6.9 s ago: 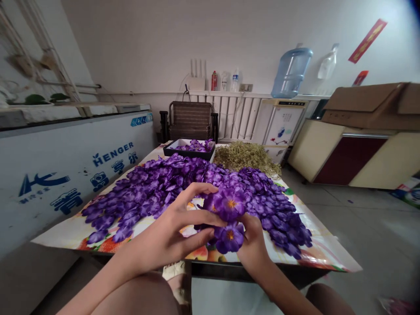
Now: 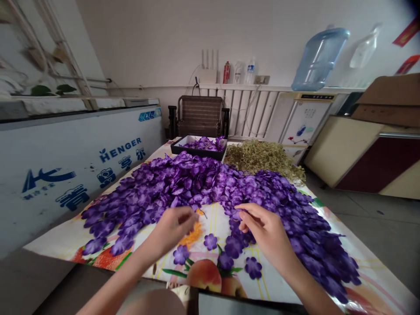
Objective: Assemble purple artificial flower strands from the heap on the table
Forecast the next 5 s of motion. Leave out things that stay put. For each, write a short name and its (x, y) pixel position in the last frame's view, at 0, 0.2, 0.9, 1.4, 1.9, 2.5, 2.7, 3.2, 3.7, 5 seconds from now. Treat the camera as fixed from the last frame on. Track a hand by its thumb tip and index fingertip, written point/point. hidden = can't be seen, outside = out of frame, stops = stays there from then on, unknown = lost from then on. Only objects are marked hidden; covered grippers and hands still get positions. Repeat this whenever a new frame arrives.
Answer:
purple fabric petal layer: (241, 213) (245, 211) (242, 215) (235, 219) (247, 251) (253, 252) (248, 247) (256, 249) (251, 246) (256, 255)
purple fabric petal layer: hidden hidden hidden (173, 180) (219, 224) (229, 230) (229, 219) (229, 247) (226, 239) (228, 228)
left hand: (196, 211)/(192, 225) (179, 192)/(177, 189) (170, 186)/(167, 184) (175, 180)/(170, 190) (221, 211)/(202, 233) (226, 223)/(209, 243) (227, 219)/(218, 244) (233, 240)/(221, 256) (236, 249)/(217, 263) (233, 239)/(238, 259)
right hand: (240, 212)/(234, 211) (243, 212)/(240, 210) (239, 215)/(237, 218) (233, 218)/(232, 221) (243, 248)/(239, 253) (254, 250)/(246, 248) (249, 252)/(240, 249) (254, 249)/(248, 251) (249, 248)/(241, 249) (256, 251)/(251, 256)

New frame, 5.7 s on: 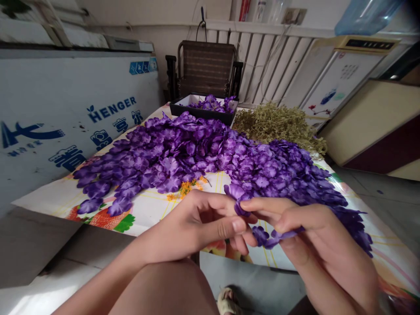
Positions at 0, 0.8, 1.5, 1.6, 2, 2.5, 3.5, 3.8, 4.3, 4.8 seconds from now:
purple fabric petal layer: (281, 237) (256, 207) (235, 163) (244, 187) (240, 223) (235, 224) (234, 222) (231, 221) (215, 226) (220, 240)
purple fabric petal layer: (239, 198) (232, 197) (198, 190) (215, 202) (230, 217) (232, 221) (232, 222) (230, 221) (215, 226) (220, 240)
left hand: (250, 227)/(253, 239) (225, 205)/(229, 228) (194, 197)/(191, 219) (208, 209)/(204, 231) (228, 224)/(226, 246) (227, 229)/(229, 248) (238, 225)/(230, 243) (231, 220)/(222, 240) (215, 227)/(203, 241) (217, 243)/(211, 260)
right hand: (275, 232)/(274, 234) (265, 208)/(256, 203) (233, 169)/(233, 161) (242, 190)/(247, 182) (244, 220)/(238, 222) (242, 220)/(234, 221) (243, 218)/(250, 215) (238, 220)/(243, 224) (200, 180)/(201, 177) (204, 184)/(206, 182)

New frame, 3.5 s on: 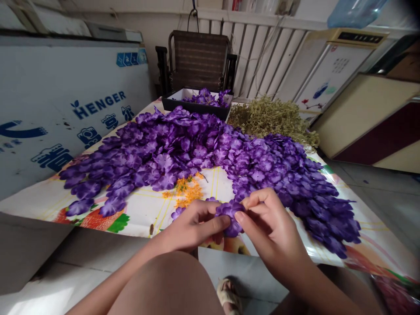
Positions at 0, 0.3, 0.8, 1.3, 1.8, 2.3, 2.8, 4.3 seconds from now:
purple fabric petal layer: (231, 217) (228, 216) (212, 222) (217, 236) (230, 257) stops
purple fabric petal layer: (229, 217) (227, 216) (212, 222) (217, 236) (230, 257) stops
left hand: (235, 220)/(228, 238) (228, 216)/(220, 235) (212, 223)/(200, 237) (214, 239)/(209, 255) (226, 260)/(224, 271) (226, 256)/(229, 267) (223, 257)/(233, 264) (223, 257)/(231, 268)
right hand: (240, 212)/(247, 210) (235, 215)/(240, 218) (196, 176)/(197, 174) (199, 181)/(202, 178) (206, 180)/(207, 181) (205, 176)/(205, 178) (202, 174)/(201, 177) (204, 182)/(205, 177)

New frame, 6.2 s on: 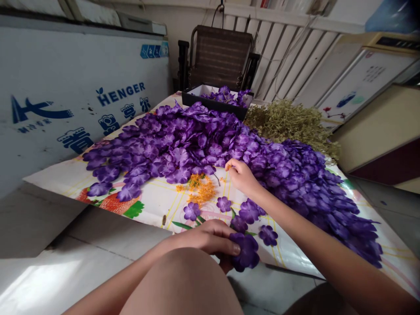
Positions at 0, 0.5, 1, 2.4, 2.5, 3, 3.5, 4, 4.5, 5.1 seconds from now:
purple fabric petal layer: (245, 251) (245, 251) (225, 208) (270, 222) (270, 225) (266, 233) (264, 231) (266, 229) (267, 229) (265, 232)
purple fabric petal layer: (245, 251) (245, 251) (225, 208) (269, 223) (269, 225) (265, 233) stops
small orange flower stamen: (228, 167) (229, 162) (233, 164) (277, 220) (278, 223) (276, 234) (271, 236) (272, 233) (270, 233) (269, 238)
left hand: (239, 253)/(240, 269) (239, 252)/(241, 269) (225, 209)/(216, 228) (274, 230)/(274, 255) (273, 232)/(276, 255) (269, 243)/(271, 258) (263, 241)/(272, 250) (261, 239)/(272, 245) (263, 239)/(271, 250) (266, 242)/(273, 250)
right hand: (221, 165)/(219, 165) (225, 162)/(224, 166) (230, 162)/(229, 166) (284, 228)/(287, 231) (289, 231)/(287, 232) (285, 239)/(279, 241) (276, 243)/(273, 239) (277, 243)/(277, 242) (273, 238)/(273, 227) (278, 236)/(274, 238)

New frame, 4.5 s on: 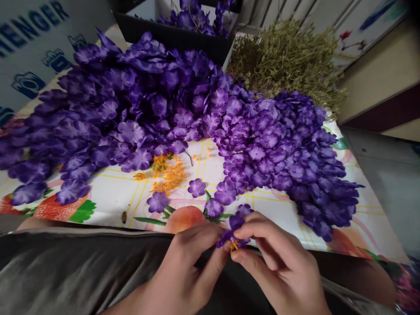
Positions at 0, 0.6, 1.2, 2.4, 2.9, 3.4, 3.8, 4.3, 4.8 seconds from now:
purple fabric petal layer: (233, 234) (230, 241) (229, 240) (233, 279) (235, 284) (231, 252) (228, 244) (236, 257) (236, 262)
purple fabric petal layer: (232, 234) (229, 240) (229, 240) (233, 279) (235, 284) (231, 251) (228, 244) (236, 256) (236, 261)
small orange flower stamen: (234, 245) (233, 250) (231, 252) hidden hidden (232, 258) (228, 258) (232, 268) hidden
left hand: (228, 244)/(234, 261) (230, 251)/(236, 263) (233, 258)/(254, 271) (213, 269)/(233, 259) (215, 271)/(230, 275) (218, 259)/(233, 271) (223, 257)/(238, 257) (222, 263)/(228, 281) (218, 266)/(237, 279)
right hand: (238, 247)/(237, 243) (243, 248)/(236, 259) (236, 250)/(235, 265) (244, 266)/(238, 273) (245, 278)/(239, 271) (233, 262)/(242, 241) (229, 259)/(231, 253) (240, 266)/(235, 277) (245, 265)/(232, 284)

